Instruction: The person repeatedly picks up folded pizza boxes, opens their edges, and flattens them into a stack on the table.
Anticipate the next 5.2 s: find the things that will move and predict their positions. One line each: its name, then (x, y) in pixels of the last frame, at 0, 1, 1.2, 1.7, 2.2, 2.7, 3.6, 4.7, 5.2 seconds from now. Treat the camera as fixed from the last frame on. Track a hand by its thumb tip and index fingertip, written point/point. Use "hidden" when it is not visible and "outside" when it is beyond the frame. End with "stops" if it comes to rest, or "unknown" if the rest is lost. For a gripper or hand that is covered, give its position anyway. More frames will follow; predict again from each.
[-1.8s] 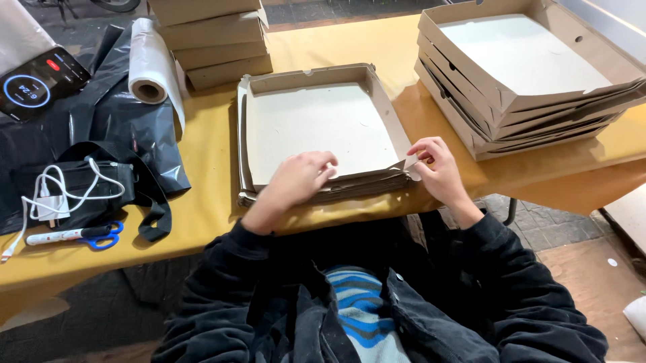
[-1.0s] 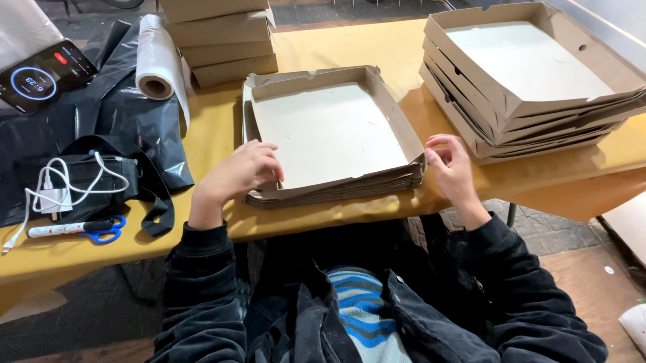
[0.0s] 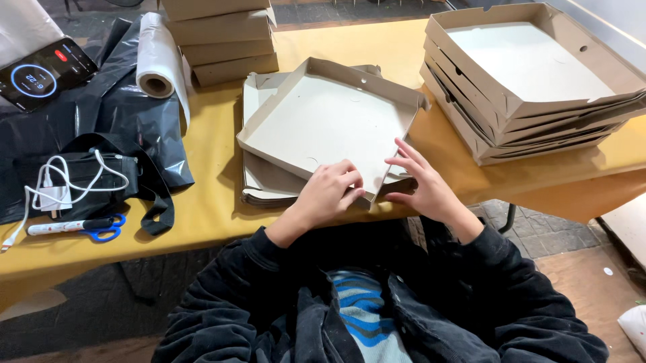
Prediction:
brown cardboard pizza box tray: (331, 125) (328, 125) (328, 125) (337, 127) (346, 128) (341, 134) (331, 120) (344, 122) (338, 129)
left hand: (363, 193)/(357, 190) (364, 194)/(356, 195) (364, 193)/(355, 194) (336, 181)/(332, 179) (299, 210)/(313, 190) (332, 213)/(341, 212) (362, 190)/(365, 189) (293, 169)/(283, 167) (320, 210)/(333, 190)
right hand: (384, 197)/(386, 161) (371, 207)/(376, 177) (367, 209)/(375, 192) (405, 189)/(412, 185) (436, 164)/(442, 157) (434, 158)/(435, 135) (376, 198)/(377, 173) (403, 181)/(419, 171) (424, 166)/(438, 141)

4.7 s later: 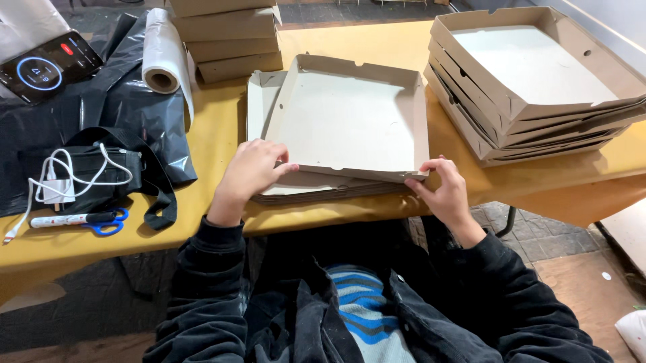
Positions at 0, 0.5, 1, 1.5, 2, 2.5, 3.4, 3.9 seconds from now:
brown cardboard pizza box tray: (348, 121) (342, 127) (328, 141) (328, 141) (328, 142) (340, 138) (330, 124) (330, 128)
left hand: (297, 167)/(286, 165) (323, 208)/(336, 189) (335, 228)/(361, 208) (333, 219)/(348, 215) (340, 218)/(347, 213) (324, 222)/(336, 202) (340, 218)/(368, 191) (343, 223)/(372, 198)
right hand: (405, 181)/(422, 171) (426, 166)/(441, 142) (406, 176)/(418, 149) (401, 181)/(411, 155) (381, 198)/(380, 182) (418, 170)/(416, 158) (410, 128)/(405, 111) (401, 138)/(408, 120)

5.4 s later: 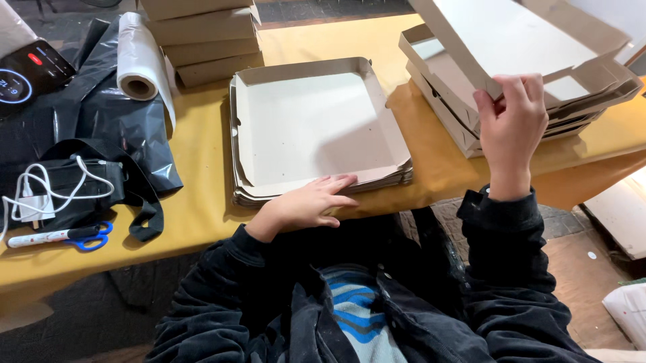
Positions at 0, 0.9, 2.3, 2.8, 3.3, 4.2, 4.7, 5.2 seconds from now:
brown cardboard pizza box tray: (515, 30) (306, 103) (310, 127) (318, 126) (316, 127) (321, 126) (327, 133) (328, 119)
left hand: (336, 225)/(358, 205) (349, 234)/(366, 218) (379, 165)/(381, 156) (304, 187)/(308, 170) (260, 196)/(274, 187) (289, 201)/(295, 194) (346, 215)/(340, 198) (348, 190)/(339, 187)
right hand: (479, 89)/(493, 85) (383, 152)/(390, 145) (393, 162)/(392, 150) (406, 154)/(401, 153) (406, 153)/(398, 152) (417, 128)/(409, 129) (413, 142)/(400, 122) (372, 168)/(365, 161)

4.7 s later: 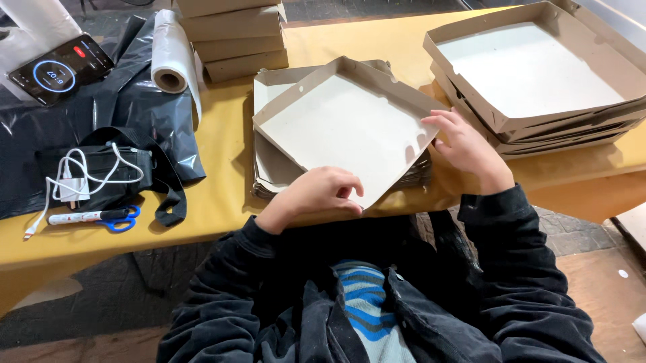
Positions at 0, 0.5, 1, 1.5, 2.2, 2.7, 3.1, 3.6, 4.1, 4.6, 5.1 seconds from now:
brown cardboard pizza box tray: (348, 130) (350, 116) (349, 112) (354, 118) (351, 125) (340, 126) (339, 131) (330, 114) (332, 114) (340, 119) (348, 119)
left hand: (364, 212)/(359, 195) (366, 188)/(358, 184) (365, 185)/(356, 183) (350, 171)/(339, 171) (298, 188)/(305, 179) (306, 207)/(330, 196) (328, 204)/(350, 199) (342, 178)/(343, 175) (343, 177)/(346, 174) (314, 167)/(311, 166) (292, 181)/(290, 176)
right hand: (435, 143)/(423, 122) (392, 166)/(386, 159) (367, 204)/(368, 183) (383, 195)/(374, 178) (431, 172)/(420, 169) (436, 148)/(436, 142) (433, 137)/(434, 129) (406, 152)/(404, 117) (364, 190)/(362, 182) (398, 160)/(396, 172) (427, 129)/(424, 130)

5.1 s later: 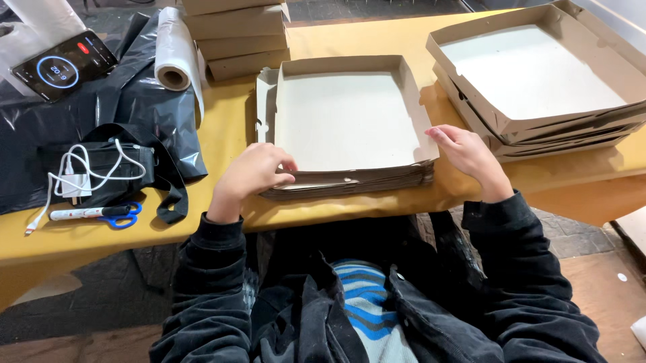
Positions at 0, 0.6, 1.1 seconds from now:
brown cardboard pizza box tray: (350, 118) (344, 126) (349, 135)
left hand: (294, 179)/(291, 174) (291, 196)/(313, 189) (326, 216)/(340, 208)

